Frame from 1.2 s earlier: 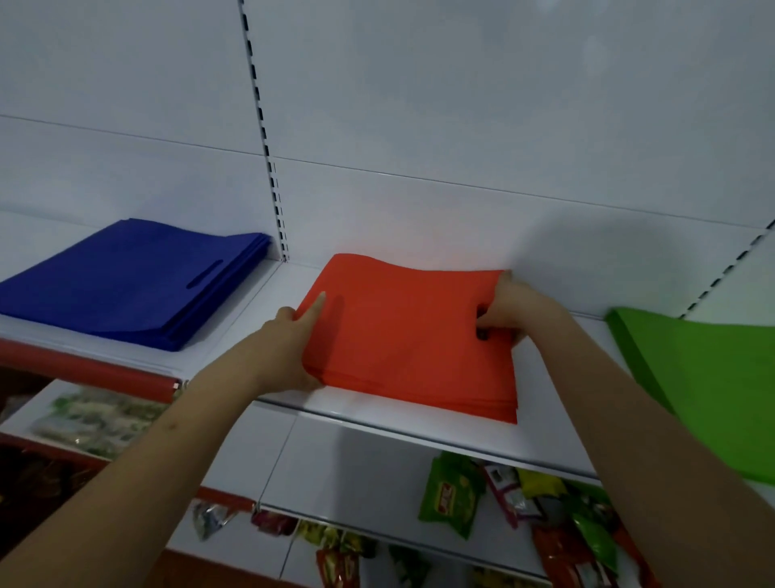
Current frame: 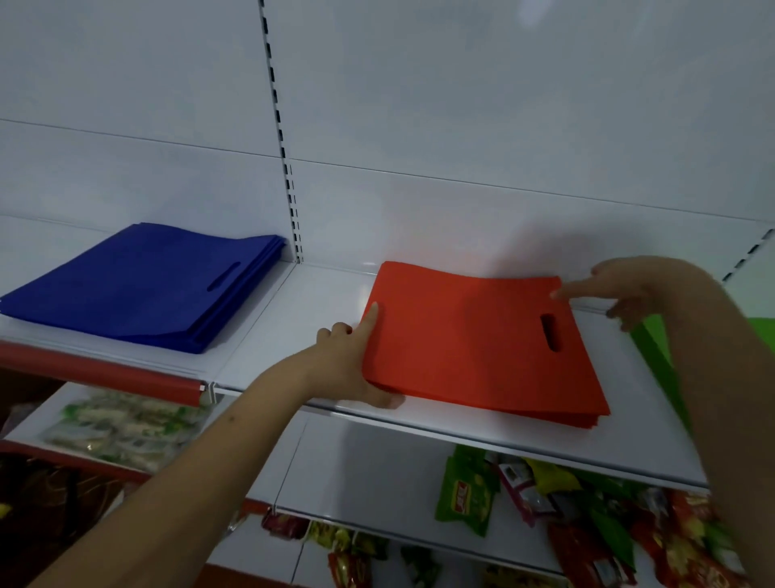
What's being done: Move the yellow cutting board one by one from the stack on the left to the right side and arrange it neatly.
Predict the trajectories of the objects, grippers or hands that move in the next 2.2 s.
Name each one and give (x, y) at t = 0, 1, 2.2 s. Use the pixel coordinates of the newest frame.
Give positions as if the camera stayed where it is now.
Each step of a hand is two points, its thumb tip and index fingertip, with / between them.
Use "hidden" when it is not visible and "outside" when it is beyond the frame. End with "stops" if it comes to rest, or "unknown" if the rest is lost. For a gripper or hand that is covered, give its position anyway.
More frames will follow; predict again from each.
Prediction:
stack of red bags: (478, 343) (236, 279) (236, 279)
stack of blue bags: (148, 285) (128, 279) (129, 278)
left hand: (400, 399)/(378, 296) (63, 290)/(53, 242) (60, 329)/(86, 258)
right hand: (549, 300)/(589, 278) (217, 266)/(233, 264) (228, 286)/(244, 284)

